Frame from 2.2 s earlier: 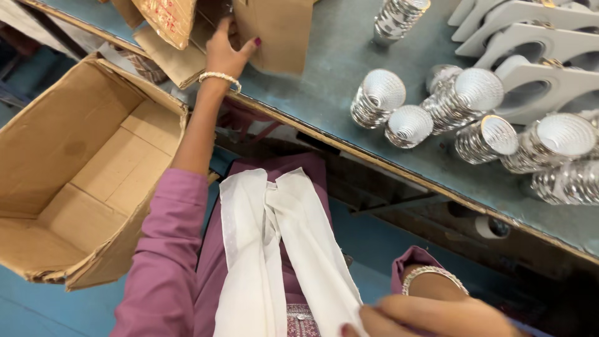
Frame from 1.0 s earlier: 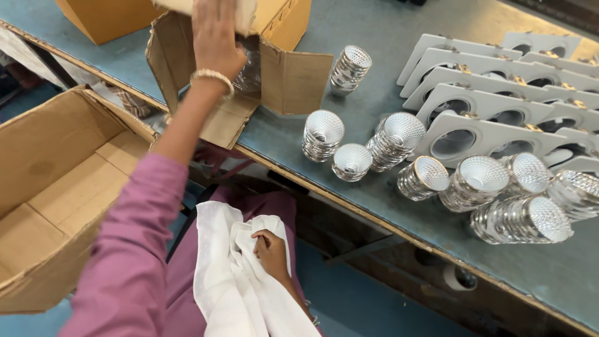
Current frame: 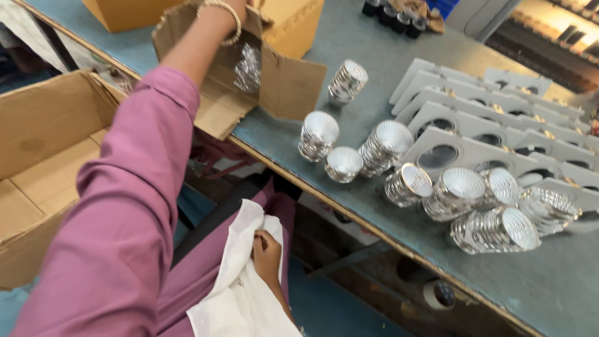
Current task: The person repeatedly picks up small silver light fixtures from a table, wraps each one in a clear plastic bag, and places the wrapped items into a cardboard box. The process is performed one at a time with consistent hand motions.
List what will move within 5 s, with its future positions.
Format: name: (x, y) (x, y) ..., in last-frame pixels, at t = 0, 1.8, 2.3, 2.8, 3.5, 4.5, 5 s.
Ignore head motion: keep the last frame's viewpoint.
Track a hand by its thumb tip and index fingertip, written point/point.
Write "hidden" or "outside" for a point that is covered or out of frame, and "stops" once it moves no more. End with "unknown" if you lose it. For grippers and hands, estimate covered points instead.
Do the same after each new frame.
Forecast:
cardboard box with red writing: (245, 51) (225, 86) (225, 86) (225, 86) (225, 86) (225, 86) (232, 64)
crumpled clear plastic bag: (247, 68) hidden hidden (224, 101) (231, 179) (285, 221) (282, 219)
left hand: (245, 9)/(251, 9) (232, 90)/(225, 85) unknown
right hand: (256, 237)/(251, 235) (265, 217)/(259, 213) (266, 215)/(260, 210) (264, 215)/(259, 210) (214, 165)/(223, 159) (279, 208)/(275, 215) (278, 206)/(272, 214)

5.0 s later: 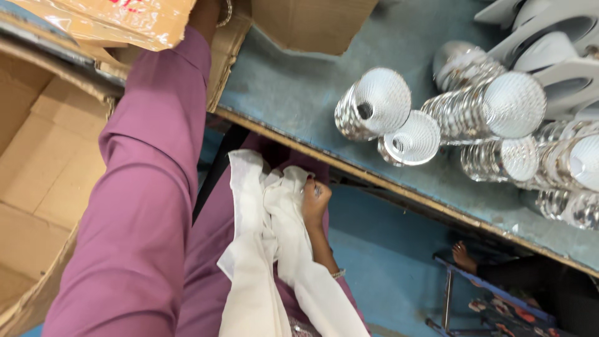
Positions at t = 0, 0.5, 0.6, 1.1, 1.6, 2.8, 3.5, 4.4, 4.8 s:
cardboard box with red writing: (172, 6) outside outside outside outside stops
crumpled clear plastic bag: (317, 191) (321, 205) (322, 207) (321, 205) (315, 218) hidden (340, 279) outside outside
right hand: (310, 181)/(306, 192) (313, 195)/(311, 203) (313, 197)/(310, 202) (312, 191)/(308, 192) (308, 194)/(304, 198) (306, 199)/(301, 205) (355, 221)/(338, 213) (281, 199)/(275, 205) (283, 194)/(273, 199)

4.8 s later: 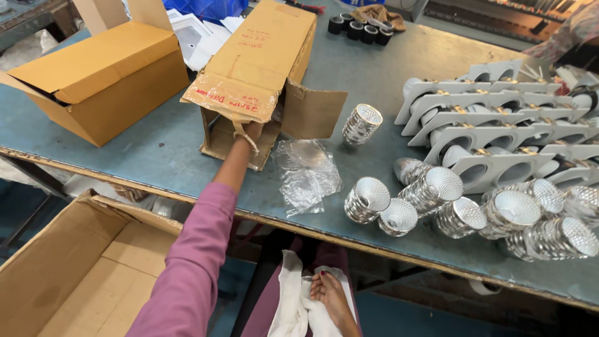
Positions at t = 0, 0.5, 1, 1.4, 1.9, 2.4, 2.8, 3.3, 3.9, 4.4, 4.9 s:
small clear plastic sleeve: hidden hidden hidden hidden (320, 233) (327, 258) (335, 251) (389, 247) (329, 263) (331, 267) (317, 251)
clear round disc: hidden hidden hidden hidden (322, 233) (327, 260) (335, 253) (381, 248) (333, 260) (339, 257) (363, 267)
left hand: (268, 98)/(258, 89) (258, 114)/(257, 105) (287, 135)/(287, 122) (316, 157)/(305, 150) (300, 219)/(312, 225) (307, 243)/(326, 259) (306, 245)/(326, 244) (310, 245)/(328, 238) (324, 250)/(339, 245) (324, 249)/(341, 254) (331, 252)/(335, 257)
right hand: (322, 273)/(314, 279) (323, 273)/(316, 278) (326, 276)/(319, 281) (326, 280)/(321, 283) (327, 282)/(324, 266) (335, 266)/(337, 255) (347, 254)/(347, 250) (399, 254)/(405, 256) (341, 269)/(339, 263) (353, 266)/(349, 266) (378, 260)/(376, 264)

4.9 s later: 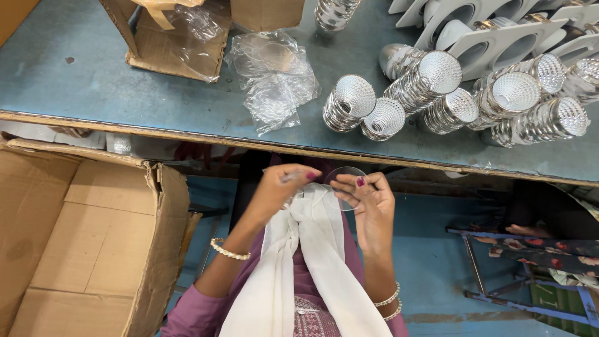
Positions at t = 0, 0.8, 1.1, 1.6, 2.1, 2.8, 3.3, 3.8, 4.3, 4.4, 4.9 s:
small clear plastic sleeve: (292, 176) (290, 181) (287, 180) (296, 196) hidden hidden hidden (298, 187) (291, 187) (290, 185) (297, 174)
clear round disc: (344, 188) (332, 181) (327, 178) (339, 187) (287, 209) (285, 220) (345, 190) (333, 200) (327, 194) (327, 190) (332, 187)
left hand: (308, 175)/(313, 179) (314, 176)/(311, 186) (310, 176)/(308, 187) (298, 164)/(303, 181) (312, 192)/(316, 171) (310, 207)/(316, 190) (331, 197)/(319, 179) (320, 188)/(319, 196) (312, 183)/(312, 196) (311, 181)/(310, 193) (318, 167)/(325, 176)
right hand: (361, 180)/(358, 182) (334, 188)/(329, 171) (340, 186)/(335, 188) (320, 199)/(339, 156) (279, 234)/(290, 182) (278, 247)/(281, 194) (363, 188)/(335, 172) (356, 180)/(307, 209) (345, 177)/(373, 154) (354, 181)/(380, 153) (353, 203)/(342, 162)

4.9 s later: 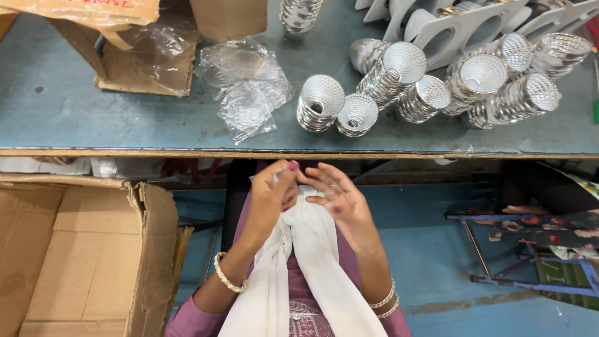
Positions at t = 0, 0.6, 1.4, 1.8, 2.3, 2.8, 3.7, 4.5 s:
small clear plastic sleeve: (278, 178) (323, 232) (337, 275) (283, 114) (308, 106) (301, 95) (286, 140) (284, 202)
clear round disc: (314, 187) (351, 189) (360, 184) (370, 179) (368, 181) (367, 182) (371, 192) (326, 207)
silver reflector cup: (322, 96) (322, 96) (322, 96) (322, 96) (323, 93) (322, 81) (315, 147) (311, 210)
left hand: (298, 169)/(306, 177) (321, 237)/(335, 180) (342, 271)/(353, 249) (315, 127)/(302, 90) (328, 119)/(319, 111) (330, 96)/(311, 90) (318, 170)/(295, 116) (308, 222)/(309, 187)
right hand: (333, 202)/(322, 162) (384, 197)/(323, 172) (393, 190)/(334, 167) (403, 185)/(346, 160) (401, 185)/(344, 163) (398, 186)/(343, 163) (378, 207)/(359, 158) (311, 243)/(328, 184)

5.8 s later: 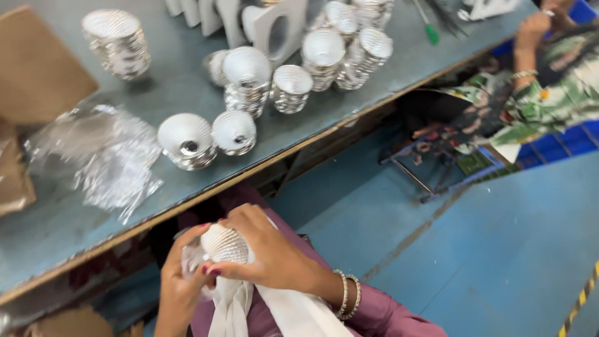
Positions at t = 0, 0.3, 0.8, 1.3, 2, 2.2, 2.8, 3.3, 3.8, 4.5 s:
small clear plastic sleeve: (193, 259) (192, 275) (187, 239) (194, 237) (204, 234) (206, 232) (192, 231) (196, 252) (191, 244) hidden
clear round disc: (227, 242) (202, 238) (219, 242) hidden hidden hidden (213, 226) (206, 238) (204, 241) (199, 241)
silver reflector cup: (222, 246) (200, 246) (216, 250) (229, 239) (227, 241) (227, 241) (214, 237) (207, 250) (204, 254) (202, 254)
left hand: (210, 261)/(205, 229) (179, 245)/(187, 221) (200, 234)/(211, 224) (207, 226)/(222, 216) (205, 230)/(223, 216) (213, 230)/(223, 215) (191, 237)/(208, 213) (178, 236)/(225, 243) (179, 233)/(212, 229) (189, 233)/(216, 242)
right hand: (217, 274)/(225, 226) (204, 277)/(197, 231) (218, 267)/(209, 233) (225, 255)/(218, 224) (220, 257)/(215, 225) (221, 258)/(214, 225) (213, 250)/(210, 232) (204, 267)/(194, 239) (203, 269)/(189, 244) (204, 274)/(190, 242)

